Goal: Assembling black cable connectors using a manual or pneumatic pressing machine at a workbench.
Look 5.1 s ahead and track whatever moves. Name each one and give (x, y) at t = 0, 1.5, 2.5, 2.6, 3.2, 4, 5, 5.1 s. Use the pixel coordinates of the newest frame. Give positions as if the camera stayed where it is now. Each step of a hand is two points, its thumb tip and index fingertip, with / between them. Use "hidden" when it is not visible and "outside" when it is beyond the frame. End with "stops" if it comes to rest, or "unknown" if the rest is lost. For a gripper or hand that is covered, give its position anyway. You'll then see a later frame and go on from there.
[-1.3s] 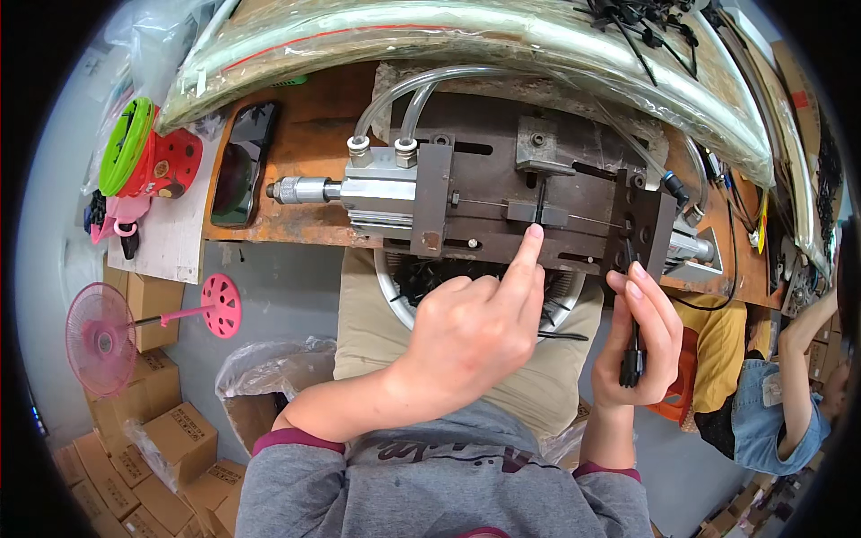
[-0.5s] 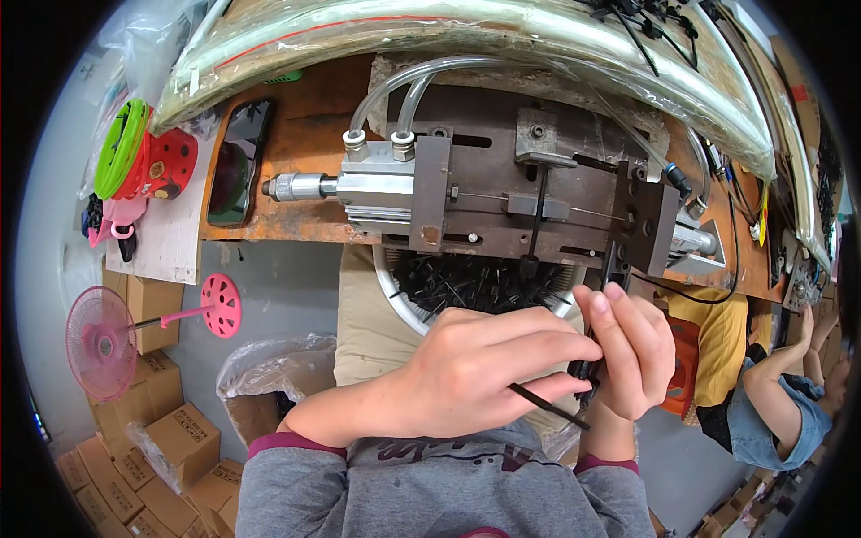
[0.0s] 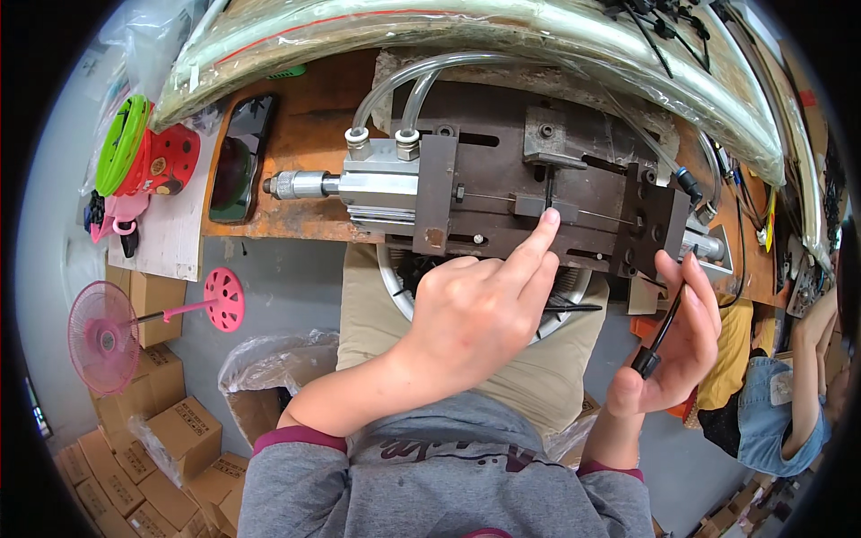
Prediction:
left hand: (532, 285)/(540, 262) (495, 353)/(521, 372) unknown
right hand: (616, 398)/(679, 289) (578, 252)/(554, 234) outside (704, 4)/(689, 2) (634, 17)/outside outside unknown

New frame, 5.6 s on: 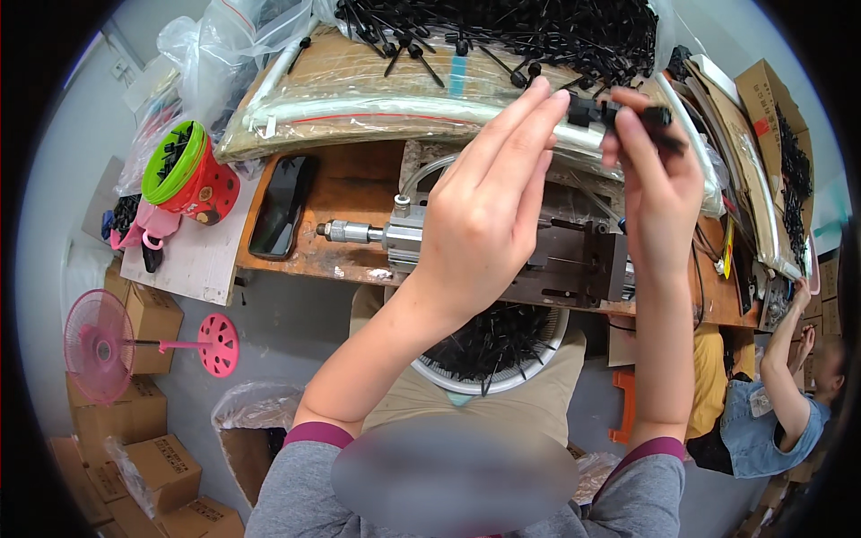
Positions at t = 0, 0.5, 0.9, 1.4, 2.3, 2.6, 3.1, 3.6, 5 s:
bunch of black cable connectors: (632, 118) (637, 254) (639, 274) (617, 289) (623, 294) (623, 304) (613, 313) (634, 287) (622, 319)
black cable connector: hidden (496, 239) (526, 250) (524, 246) hidden hidden hidden hidden hidden
black cable connector: hidden hidden hidden hidden (525, 250) (525, 245) (522, 274) hidden hidden
left hand: (537, 152)/(565, 102) (511, 301)/(514, 266) (517, 322)/(520, 301) (514, 321)/(522, 296) (515, 328)/(517, 307) (513, 318)/(520, 299) (548, 387)/(571, 345) (514, 362)/(532, 336) (512, 324)/(523, 300)
right hand: (622, 121)/(614, 97) (647, 251)/(641, 231) (654, 278)/(648, 259) (627, 290)/(623, 275) (642, 294)/(631, 284) (638, 297)/(631, 282) (633, 288)/(620, 279) (661, 288)/(652, 273) (613, 337)/(624, 283)

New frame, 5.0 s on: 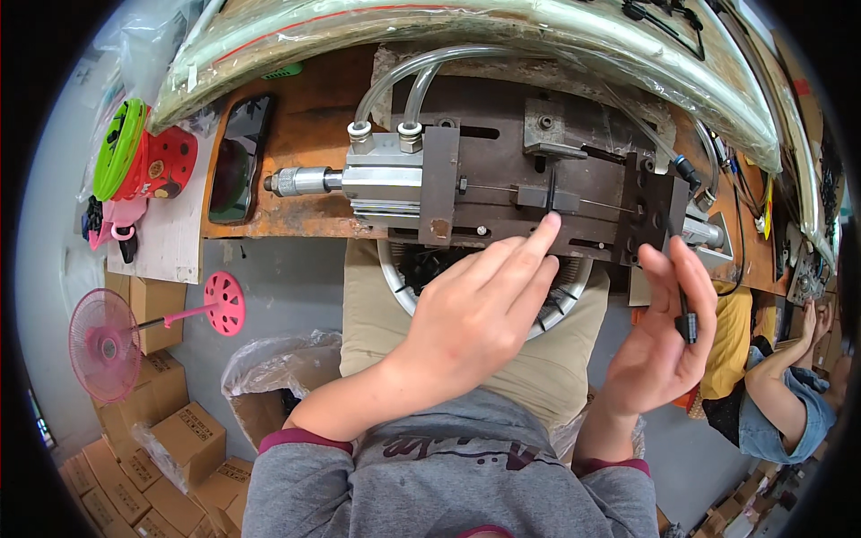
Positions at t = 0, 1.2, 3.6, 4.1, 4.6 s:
bunch of black cable connectors: (683, 309) (552, 180) hidden hidden hidden
left hand: (531, 288)/(548, 258) (514, 388)/(523, 343) (461, 360)/(457, 353) (466, 358)/(461, 357) (505, 333)/(530, 320)
right hand: (672, 338)/(688, 254) (555, 285)/(557, 258) unknown

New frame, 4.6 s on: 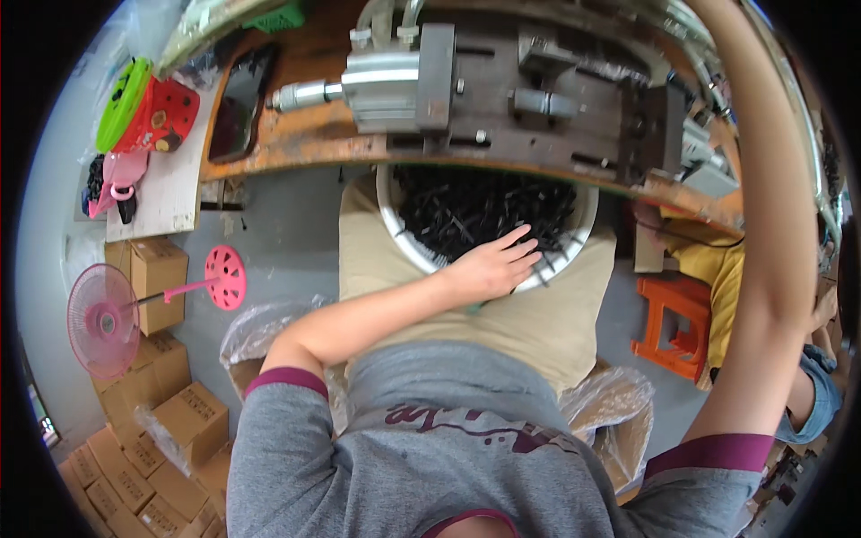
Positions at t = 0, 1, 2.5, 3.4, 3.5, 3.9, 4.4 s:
bunch of black cable connectors: hidden hidden (688, 234) (663, 233) (650, 226) (647, 135) (686, 173)
black cable connector: hidden hidden hidden (546, 90) (545, 90) (544, 125) hidden
black cable connector: hidden hidden hidden hidden hidden (600, 222) (550, 98)
left hand: (509, 281)/(534, 267) (488, 1)/outside (535, 192)/(542, 164) (539, 193)/(545, 161) (536, 193)/(541, 160) (569, 276)/(594, 226) (541, 195)/(544, 164)

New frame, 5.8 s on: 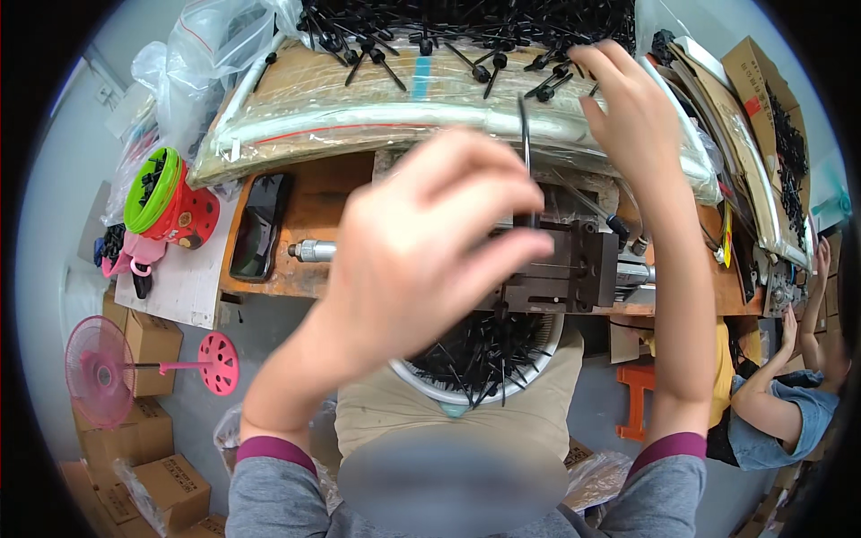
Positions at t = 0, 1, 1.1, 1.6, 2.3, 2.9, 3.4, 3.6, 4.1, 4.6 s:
bunch of black cable connectors: (526, 155) (507, 252) (502, 257) hidden hidden hidden hidden hidden hidden hidden
bunch of black cable connectors: hidden (617, 181) (596, 224) (637, 255) (565, 300) (584, 297) (552, 360) (544, 366) (605, 320) (614, 316)
black cable connector: hidden hidden hidden (501, 260) (498, 280) hidden hidden hidden hidden hidden
black cable connector: hidden hidden hidden hidden hidden (504, 254) (501, 281) hidden hidden hidden
left hand: (524, 235)/(521, 200) (506, 332)/(506, 306) (515, 338)/(512, 302) (497, 343)/(499, 321) (515, 390)/(533, 363) (498, 329)/(502, 307) (542, 385)/(543, 343) (535, 380)/(539, 348) (507, 335)/(505, 307) (507, 330)/(506, 303)
right hand: (586, 88)/(578, 72) (607, 148)/(603, 122) (597, 186)/(597, 161) (629, 250)/(633, 234) (545, 309)/(548, 312) (576, 312)/(601, 290) (559, 320)/(554, 331) (561, 331)/(544, 327) (647, 368)/(622, 307) (618, 351)/(625, 312)

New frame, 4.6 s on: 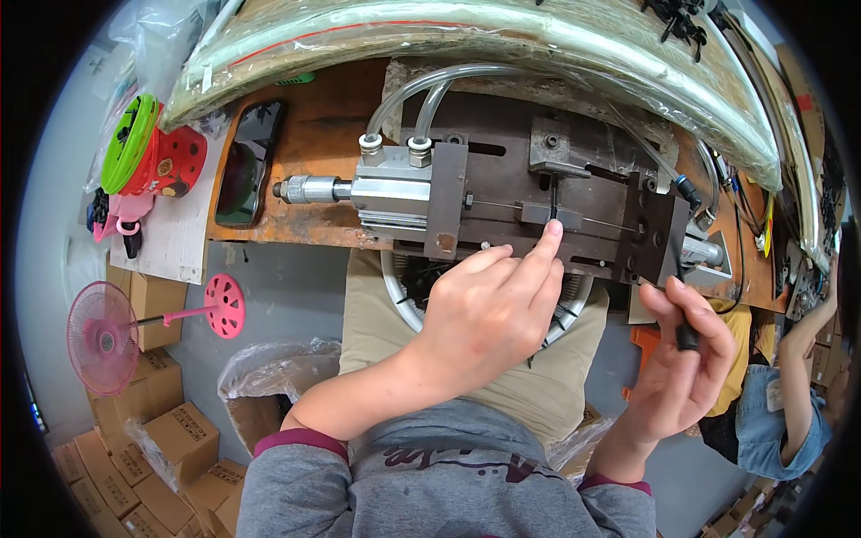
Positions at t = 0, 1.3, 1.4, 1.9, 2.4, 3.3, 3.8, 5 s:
bunch of black cable connectors: (682, 309) (524, 329) (521, 339) (543, 349) (538, 356) (542, 352) (543, 353) (559, 327)
left hand: (546, 296)/(549, 265) (484, 391)/(483, 370) (484, 393)/(488, 371) (496, 408)/(512, 380) (492, 414)/(504, 388) (495, 407)/(506, 384) (494, 405)/(509, 383) (514, 381)/(527, 353)
right hand: (682, 355)/(693, 305) (554, 289)/(527, 265) (566, 279)/(541, 259) (604, 280)/(571, 290) (599, 290)/(565, 292) (612, 298)/(577, 295) (600, 301)/(569, 303) (571, 302)/(567, 280)

